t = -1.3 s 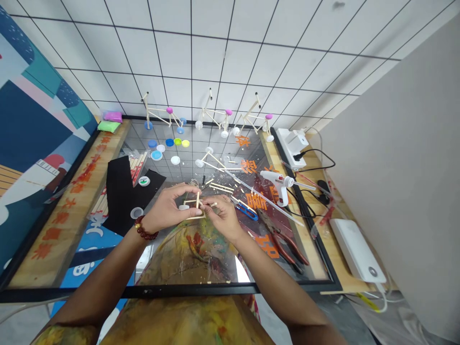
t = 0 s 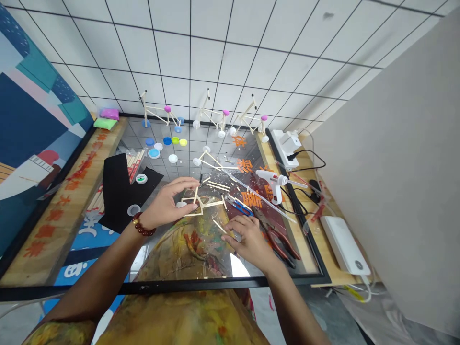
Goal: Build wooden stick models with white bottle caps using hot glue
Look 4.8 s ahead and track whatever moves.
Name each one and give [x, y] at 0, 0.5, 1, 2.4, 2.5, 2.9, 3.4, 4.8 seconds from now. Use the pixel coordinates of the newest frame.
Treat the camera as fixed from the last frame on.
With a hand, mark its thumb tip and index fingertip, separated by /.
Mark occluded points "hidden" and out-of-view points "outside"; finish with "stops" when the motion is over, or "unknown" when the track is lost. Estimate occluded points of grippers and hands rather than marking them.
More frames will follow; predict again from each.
short wooden stick: [219, 226] [220, 226] [221, 219] [208, 198] stops
right hand: [224, 236]/[225, 233] [225, 235]/[226, 233] [230, 223]/[232, 230] [221, 200]/[219, 203] [221, 200]/[218, 203] [220, 198]/[217, 200] [212, 206]/[213, 194] [218, 198]/[214, 201]

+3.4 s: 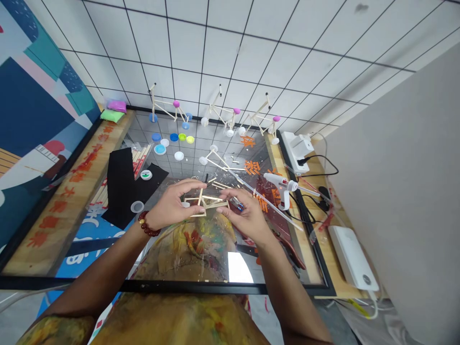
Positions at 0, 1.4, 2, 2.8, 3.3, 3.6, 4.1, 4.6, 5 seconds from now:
left hand: [206, 209]/[209, 188] [208, 209]/[206, 191] [208, 208]/[207, 191] [208, 208]/[207, 183] [205, 203]/[206, 185] [205, 203]/[205, 187] [206, 204]/[205, 187] [206, 204]/[205, 187] [205, 206]/[202, 178]
right hand: [218, 208]/[220, 196] [225, 201]/[220, 203] [224, 200]/[218, 203] [220, 202]/[220, 197] [221, 198]/[219, 200] stops

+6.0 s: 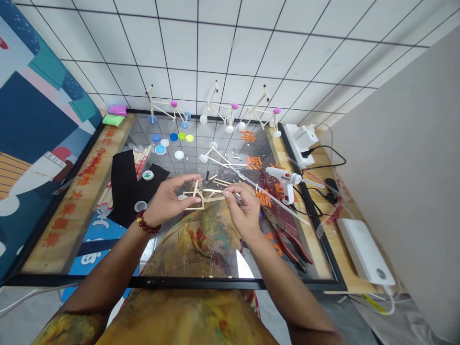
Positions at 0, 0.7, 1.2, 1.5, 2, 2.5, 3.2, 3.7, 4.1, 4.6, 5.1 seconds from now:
wooden stick model with white bottle cap: [198, 196] [197, 198] [199, 196] [199, 197] [198, 195] [199, 195] [207, 208] [216, 215] [213, 212] [210, 204] [209, 203]
short wooden stick: [213, 191] [206, 210] [206, 220] [206, 224] stops
left hand: [202, 199]/[201, 179] [196, 200]/[197, 177] [193, 202]/[197, 188] [197, 202]/[199, 189] [195, 198]/[199, 190] [197, 197]/[201, 192] [195, 199]/[201, 196] [212, 219]/[215, 202] [207, 217]/[216, 217] [207, 203]/[212, 208] [206, 208]/[210, 200]
right hand: [226, 191]/[224, 195] [216, 210]/[216, 214] [208, 220]/[213, 220] [206, 202]/[211, 189] [202, 195]/[202, 195] [205, 201]/[201, 200] [241, 229]/[240, 231] [217, 242]/[220, 251] [214, 229]/[213, 234] [270, 287]/[277, 305] [299, 310]/[290, 291]

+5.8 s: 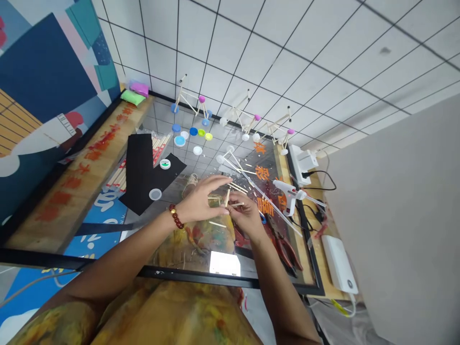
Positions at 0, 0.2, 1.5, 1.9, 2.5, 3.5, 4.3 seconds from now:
wooden stick model with white bottle cap: [226, 199] [226, 200] [235, 209] [240, 191] [232, 198] [228, 201] [206, 182]
left hand: [227, 209]/[234, 181] [228, 209]/[235, 190] [226, 187]/[227, 179] [235, 211]/[231, 171] [235, 197]/[236, 181] [226, 197]/[235, 184] [206, 179]/[208, 174]
right hand: [224, 205]/[223, 202] [224, 204]/[223, 204] [245, 205]/[242, 204] [251, 191]/[249, 191] [240, 206]/[243, 186] [240, 215]/[245, 197] [222, 200]/[222, 195]

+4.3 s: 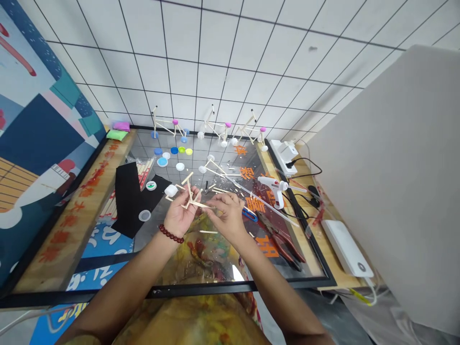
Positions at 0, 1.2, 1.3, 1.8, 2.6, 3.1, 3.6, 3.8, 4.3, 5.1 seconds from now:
wooden stick model with white bottle cap: [188, 195] [191, 205] [191, 206] [191, 216] [194, 212] [195, 216] [195, 214] [195, 215] [196, 211] [192, 216]
left hand: [189, 193]/[188, 187] [178, 200]/[179, 187] [178, 202]/[178, 188] [186, 218]/[193, 185] [194, 213]/[202, 190] [191, 213]/[198, 181] [199, 213]/[200, 191] [199, 215]/[199, 193] [192, 219]/[199, 181] [185, 190]/[183, 178]
right hand: [206, 208]/[205, 204] [221, 211]/[219, 210] [218, 209]/[217, 206] [204, 212]/[204, 214] [204, 212]/[203, 213] [219, 223]/[217, 224] [217, 213]/[214, 214] [217, 212]/[214, 213] [216, 211]/[213, 211] [212, 233]/[213, 235]

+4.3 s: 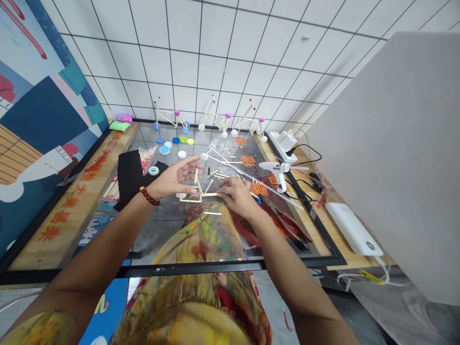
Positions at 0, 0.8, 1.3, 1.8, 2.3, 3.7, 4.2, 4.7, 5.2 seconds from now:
short wooden stick: [212, 213] [211, 212] [212, 198] [211, 192] [214, 162] [209, 215] stops
left hand: [196, 194]/[202, 159] [189, 165]/[187, 156] [197, 190]/[202, 170] [197, 194]/[201, 168] [201, 171]/[202, 159] [202, 193]/[192, 169] [197, 182]/[194, 171] [195, 180]/[196, 170] [195, 186]/[192, 167]
right hand: [219, 194]/[216, 194] [216, 214]/[217, 216] [219, 197]/[219, 202] [220, 193]/[219, 196] [225, 164]/[219, 164] [204, 198]/[207, 183] [200, 195]/[202, 188] [200, 192]/[196, 191] [199, 192]/[196, 192]

